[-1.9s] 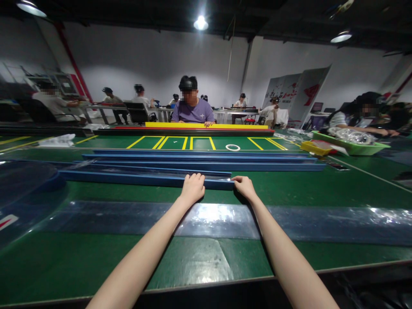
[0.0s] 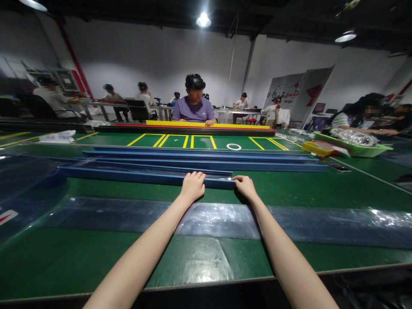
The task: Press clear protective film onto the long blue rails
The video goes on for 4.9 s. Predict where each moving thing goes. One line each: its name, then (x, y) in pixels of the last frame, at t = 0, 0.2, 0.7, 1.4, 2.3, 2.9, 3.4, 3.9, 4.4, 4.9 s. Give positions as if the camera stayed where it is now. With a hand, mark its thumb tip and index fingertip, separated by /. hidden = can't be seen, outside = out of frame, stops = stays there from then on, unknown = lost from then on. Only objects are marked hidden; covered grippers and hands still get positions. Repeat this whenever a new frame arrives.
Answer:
left hand: (202, 184)/(205, 179) (202, 183)/(204, 179) (202, 184)/(204, 179) (202, 183)/(205, 179) (202, 183)/(204, 181) (202, 183)/(203, 179) (210, 182)/(203, 180) stops
right hand: (237, 182)/(231, 181) (237, 182)/(231, 181) (232, 180)/(231, 182) (231, 179)/(232, 182) (233, 180)/(232, 182) (232, 180)/(232, 182) (232, 180)/(232, 183) (233, 181)/(232, 182) (233, 180)/(232, 182) (230, 172)/(229, 178)

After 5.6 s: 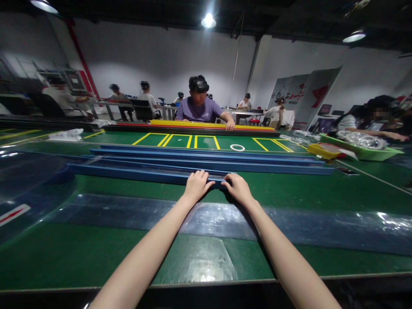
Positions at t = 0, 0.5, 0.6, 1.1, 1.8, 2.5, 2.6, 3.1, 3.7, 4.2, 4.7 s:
long blue rail: (153, 175) (153, 175) (154, 175) (153, 175) (153, 175) (162, 175) stops
right hand: (223, 182)/(224, 182) (224, 182)/(225, 183) (224, 182)/(224, 183) (224, 182)/(224, 182) (224, 182)/(225, 182) (249, 184)/(249, 185) (248, 184)/(248, 185) (236, 184)/(239, 184) (234, 184)/(236, 184) (234, 184)/(236, 184) (233, 185)/(231, 182)

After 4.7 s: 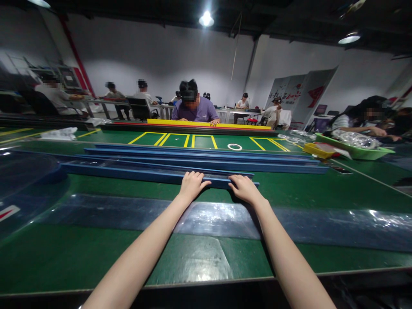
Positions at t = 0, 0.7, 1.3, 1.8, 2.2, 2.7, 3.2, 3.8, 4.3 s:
right hand: (230, 184)/(227, 181) (227, 185)/(225, 181) (227, 185)/(225, 181) (227, 185)/(224, 181) (221, 182)/(220, 181) stops

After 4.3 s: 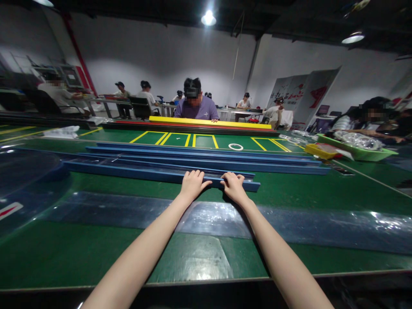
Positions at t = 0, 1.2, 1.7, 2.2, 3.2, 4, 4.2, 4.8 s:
long blue rail: (162, 173) (169, 174) (169, 174) (169, 175) (178, 176) stops
clear protective film strip: (158, 169) (161, 169) (161, 169) (161, 170) (166, 171) stops
right hand: (223, 181)/(221, 181) (239, 183)/(237, 184) (233, 181)/(237, 183) (220, 179)/(221, 181) (238, 170)/(235, 182) (239, 174)/(235, 183) stops

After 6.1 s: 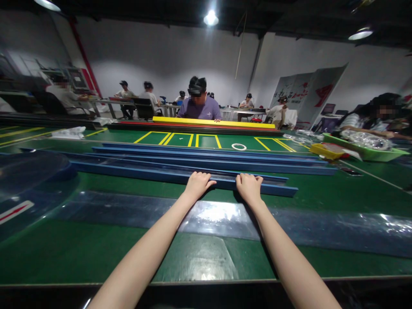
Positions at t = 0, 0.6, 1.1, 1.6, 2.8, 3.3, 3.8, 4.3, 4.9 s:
long blue rail: (182, 177) (183, 177) (183, 177) (183, 177) (182, 177) (182, 177) (191, 179) stops
right hand: (239, 176)/(238, 183) (224, 184)/(227, 184) (224, 184)/(227, 184) (222, 185)/(222, 176) (223, 177)/(224, 182) (222, 181)/(223, 182) (238, 185)/(240, 186) (242, 186)/(245, 187) (242, 186)/(245, 187)

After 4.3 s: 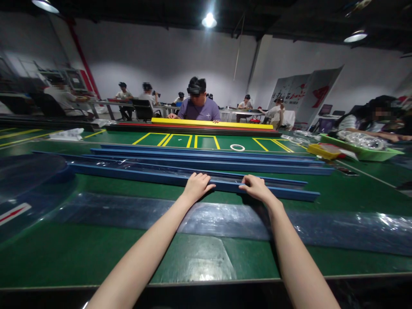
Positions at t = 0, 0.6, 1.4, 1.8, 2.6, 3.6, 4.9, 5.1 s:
long blue rail: (192, 180) (191, 181) (192, 181) (192, 181) (193, 181) (203, 183) (209, 185) (210, 185)
right hand: (241, 186)/(243, 187) (241, 186)/(243, 187) (231, 187)/(236, 184) (227, 185)/(231, 184) (225, 184)/(227, 186) (233, 183)/(241, 188) (238, 187)/(241, 188) (238, 187)/(241, 188)

